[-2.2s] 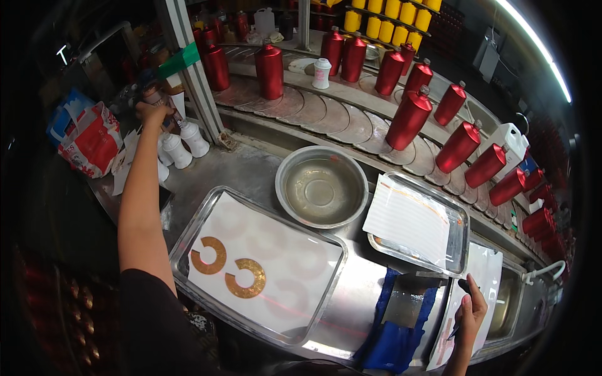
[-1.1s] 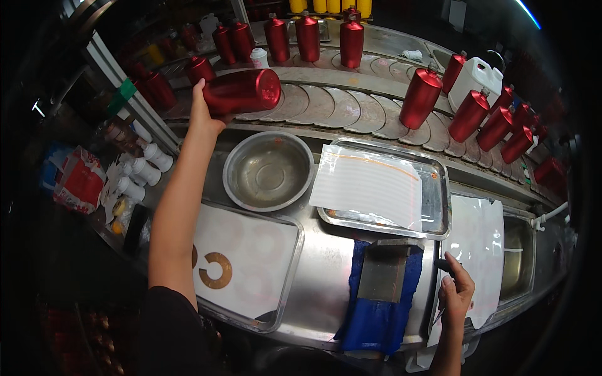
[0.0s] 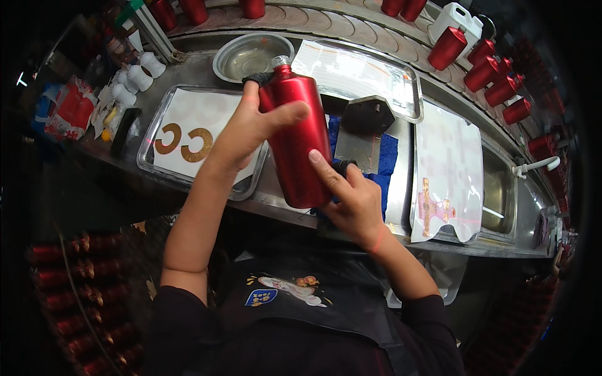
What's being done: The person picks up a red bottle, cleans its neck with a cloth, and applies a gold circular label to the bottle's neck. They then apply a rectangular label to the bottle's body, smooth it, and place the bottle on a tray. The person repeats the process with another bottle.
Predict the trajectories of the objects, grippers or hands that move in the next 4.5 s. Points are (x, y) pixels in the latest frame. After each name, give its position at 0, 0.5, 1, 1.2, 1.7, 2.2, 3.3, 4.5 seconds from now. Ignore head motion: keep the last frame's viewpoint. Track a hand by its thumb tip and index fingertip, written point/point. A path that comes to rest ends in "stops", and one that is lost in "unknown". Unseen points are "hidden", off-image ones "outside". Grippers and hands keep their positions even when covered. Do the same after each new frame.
gold C-shaped label: (198, 145) (198, 145) (198, 145) (198, 145) (199, 128) (190, 131) (166, 99) (324, 153)
left hand: (295, 102)/(282, 90) (314, 175)/(300, 100) (302, 172)/(286, 105) (210, 135)/(200, 130) (200, 141)/(185, 128) (189, 131)/(171, 107) (157, 84)/(149, 83) (288, 140)/(270, 116)
right hand: (325, 195)/(309, 155) (317, 174)/(342, 115) (314, 162)/(335, 102) (324, 157)/(343, 104) (338, 153)/(354, 120) (344, 149)/(358, 120) (346, 154)/(358, 129) (346, 150)/(348, 113)

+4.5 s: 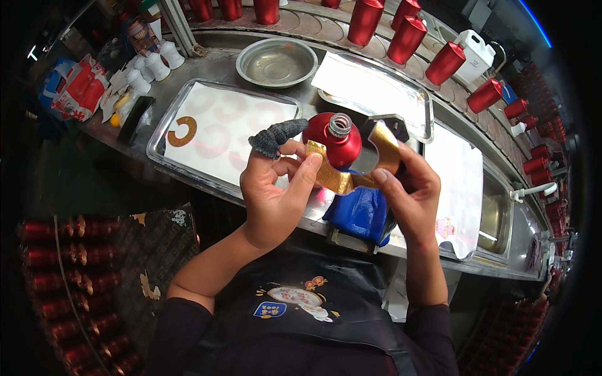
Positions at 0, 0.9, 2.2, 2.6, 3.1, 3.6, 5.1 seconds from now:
gold C-shaped label: (352, 176) (338, 151) (343, 153) (345, 154) (345, 155) (347, 154) (339, 154)
left hand: (316, 158)/(299, 131) (321, 152)/(314, 117) (337, 153)/(324, 118) (338, 152)/(324, 119) (335, 148)/(327, 119) (337, 151)/(328, 120) (328, 162)/(321, 135)
right hand: (374, 175)/(379, 136) (354, 149)/(378, 105) (352, 151)/(375, 105) (355, 150)/(377, 107) (359, 153)/(376, 109) (355, 161)/(377, 109) (353, 153)/(377, 104)

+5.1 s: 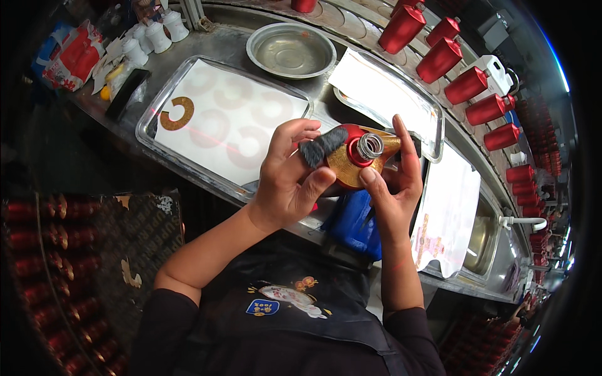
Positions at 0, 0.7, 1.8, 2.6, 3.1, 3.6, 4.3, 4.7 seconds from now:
red metallic bottle: (350, 158) (345, 152) (343, 169) (339, 162) (340, 165) (342, 165) (345, 165) (349, 167)
gold C-shaped label: (350, 169) (339, 157) (342, 177) (343, 168) (341, 173) (341, 174) (345, 173) (353, 171)
left hand: (339, 179)/(331, 143) (353, 198)/(347, 174) (338, 207)/(343, 135) (354, 180)/(347, 133) (355, 181)/(346, 130) (356, 180)/(346, 127) (361, 176)/(351, 131) (358, 175)/(348, 131)
right hand: (362, 169)/(394, 119) (372, 152)/(390, 113) (368, 167)/(389, 116) (358, 178)/(363, 149) (358, 170)/(362, 147) (361, 154)/(361, 147) (367, 164)/(367, 146) (389, 145)/(375, 142)

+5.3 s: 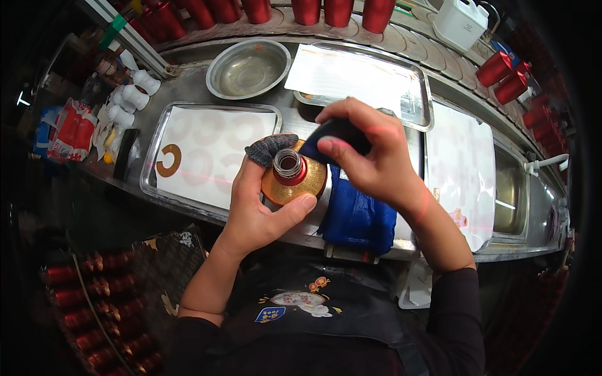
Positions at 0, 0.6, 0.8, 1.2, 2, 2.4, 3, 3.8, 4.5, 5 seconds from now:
red metallic bottle: (293, 175) (297, 172) (298, 171) (302, 171) (298, 173) (301, 172) (300, 173) (305, 160) (312, 165) (315, 163)
gold C-shaped label: (295, 185) (299, 181) (294, 179) (298, 179) (295, 182) (296, 180) (302, 179) (309, 161) (320, 164) (322, 161)
blue plastic scraper: (331, 143) (316, 200) (308, 194) (304, 197) (309, 199) (302, 200) (320, 197) (315, 191) (354, 199) (372, 137)
left hand: (308, 199)/(288, 142) (314, 206)/(295, 143) (316, 200)/(292, 143) (326, 195)/(289, 147) (319, 204)/(286, 153) (322, 204)/(281, 150) (320, 200)/(278, 146) (324, 174)/(282, 145) (334, 183)/(287, 145) (333, 187)/(291, 139)
right hand: (323, 142)/(325, 121) (335, 213)/(323, 212) (325, 209)/(312, 207) (327, 208)/(307, 204) (326, 202)/(311, 201) (318, 208)/(306, 204) (328, 200)/(320, 196) (327, 196)/(319, 191) (343, 202)/(342, 193) (361, 119)/(365, 113)

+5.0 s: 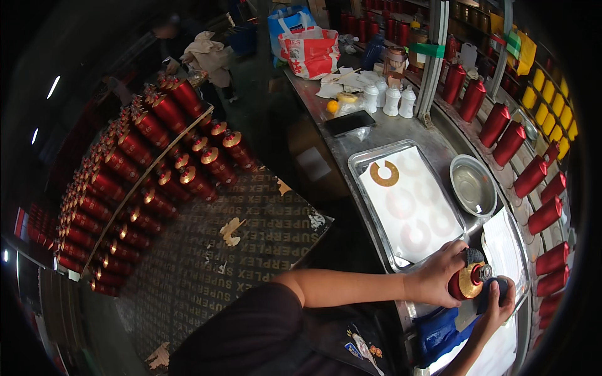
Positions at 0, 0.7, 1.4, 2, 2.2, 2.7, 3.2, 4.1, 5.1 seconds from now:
red metallic bottle: (466, 280) (457, 279) (453, 282) (462, 268) (461, 271) (453, 271) (455, 268) (472, 261) (455, 323)
gold C-shaped label: (469, 283) (459, 284) (455, 287) (466, 273) (463, 277) (456, 273) (457, 273) (489, 252) hidden
blue plastic scraper: (489, 295) (492, 282) (484, 252) (466, 292) (458, 294) (438, 307) (459, 296) (481, 326) hidden
left hand: (455, 300)/(474, 258) (444, 307)/(472, 262) (441, 303)/(469, 244) (452, 297)/(470, 254) (451, 298)/(466, 254) (443, 298)/(455, 253) (442, 298)/(459, 255) (468, 294)/(487, 229) (471, 338)/(467, 291)
right hand: (496, 282)/(497, 281) (493, 274)/(497, 271) (477, 251)/(481, 241) (458, 304)/(464, 298) (452, 307)/(458, 300) (446, 313)/(453, 307) (452, 310)/(458, 303) (489, 319)/(492, 311) (418, 360)/(449, 348)

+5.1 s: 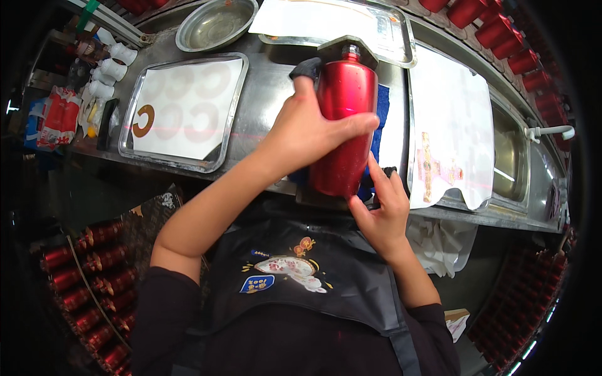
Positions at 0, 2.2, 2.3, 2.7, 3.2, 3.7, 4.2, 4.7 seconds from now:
blue plastic scraper: hidden (422, 234) (413, 241) (386, 240) stops
thin gold strip label: hidden (369, 173) (361, 181) (345, 187) (344, 182) (350, 185) stops
left hand: (373, 124)/(310, 91) (338, 153)/(327, 117) (329, 166)/(318, 132) (314, 180)/(301, 158) (302, 166)/(294, 140) (323, 176)/(311, 123) (313, 170)/(308, 126) (324, 176)/(312, 126)
right hand: (357, 196)/(370, 154) (412, 170)/(413, 173) (399, 184)/(402, 186) (374, 194)/(377, 198) (379, 194)/(380, 199) (383, 193)/(384, 198) (382, 195)/(383, 199) (382, 189)/(383, 196)

